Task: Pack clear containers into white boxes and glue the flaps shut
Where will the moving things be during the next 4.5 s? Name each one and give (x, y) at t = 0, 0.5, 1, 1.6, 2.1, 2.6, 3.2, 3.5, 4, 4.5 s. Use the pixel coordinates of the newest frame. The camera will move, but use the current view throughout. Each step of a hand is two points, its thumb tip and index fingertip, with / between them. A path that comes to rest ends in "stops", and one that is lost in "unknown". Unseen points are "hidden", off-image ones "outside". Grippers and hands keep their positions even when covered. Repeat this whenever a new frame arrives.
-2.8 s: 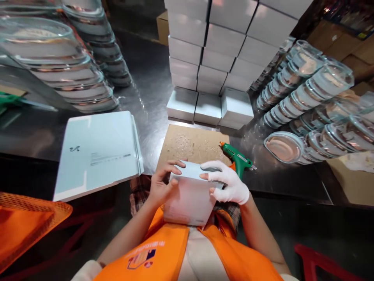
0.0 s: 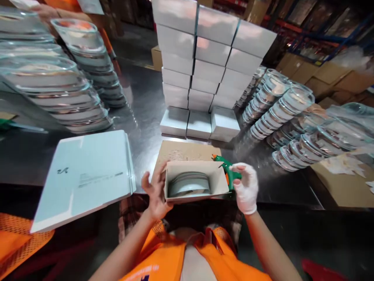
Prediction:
white cardboard box: hidden (193, 182) (193, 179) (184, 198) (189, 200) (186, 199) (189, 203) (192, 208) (186, 208) (174, 187)
green glue gun: (228, 169) (228, 169) (230, 171) (247, 165) (237, 177) (227, 189) (220, 166) (226, 170) stops
right hand: (236, 184)/(236, 166) (208, 175)/(220, 161) (228, 183)/(232, 186) (229, 183)/(234, 185) unknown

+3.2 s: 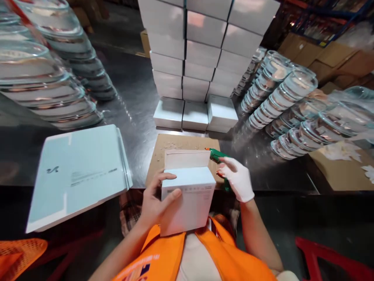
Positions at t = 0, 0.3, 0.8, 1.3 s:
white cardboard box: (187, 197) (190, 201) (183, 201) (171, 181)
left hand: (177, 189)/(171, 181) (180, 186)/(169, 174) (177, 185)/(171, 183) (143, 155)/(142, 154)
right hand: (218, 165)/(218, 164) (210, 168)/(201, 163) (200, 191)/(191, 182) unknown

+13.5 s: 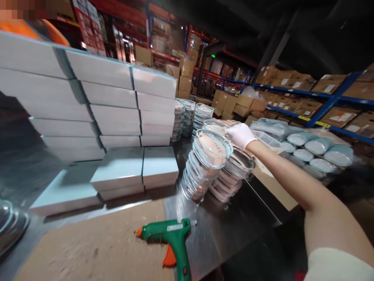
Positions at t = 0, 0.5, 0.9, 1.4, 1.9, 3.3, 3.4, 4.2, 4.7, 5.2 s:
green glue gun: (169, 237) (169, 237) (169, 237) (169, 237) (169, 237) (169, 237) (169, 237) (161, 264) outside outside

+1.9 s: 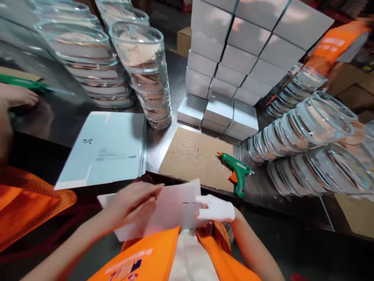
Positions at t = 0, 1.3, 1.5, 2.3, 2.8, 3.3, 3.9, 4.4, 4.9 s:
green glue gun: (236, 169) (236, 169) (236, 169) (244, 177) (238, 182) (231, 187) (236, 166) stops
white cardboard box: (161, 209) (194, 198) (181, 196) (192, 192) (197, 190) (196, 190) (190, 191) (189, 196) (186, 196)
left hand: (150, 202)/(160, 188) (184, 207)/(184, 197) (174, 201)/(173, 195) (190, 184)/(186, 177) (196, 190)/(195, 182) (195, 189)/(191, 181) (183, 186)/(178, 177) (182, 182)/(165, 160) (183, 186)/(175, 179)
right hand: (192, 218)/(183, 213) (218, 193)/(228, 183) (234, 188)/(237, 182) (231, 189)/(228, 202) unknown

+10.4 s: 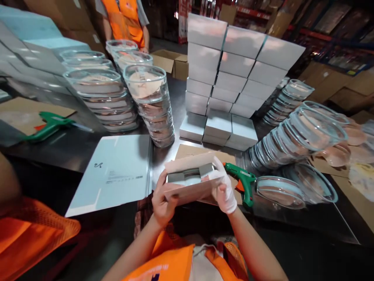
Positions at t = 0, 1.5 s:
green glue gun: (242, 179) (248, 197)
white cardboard box: (192, 180) (198, 212)
left hand: (178, 198)/(176, 181) (196, 198)/(193, 192)

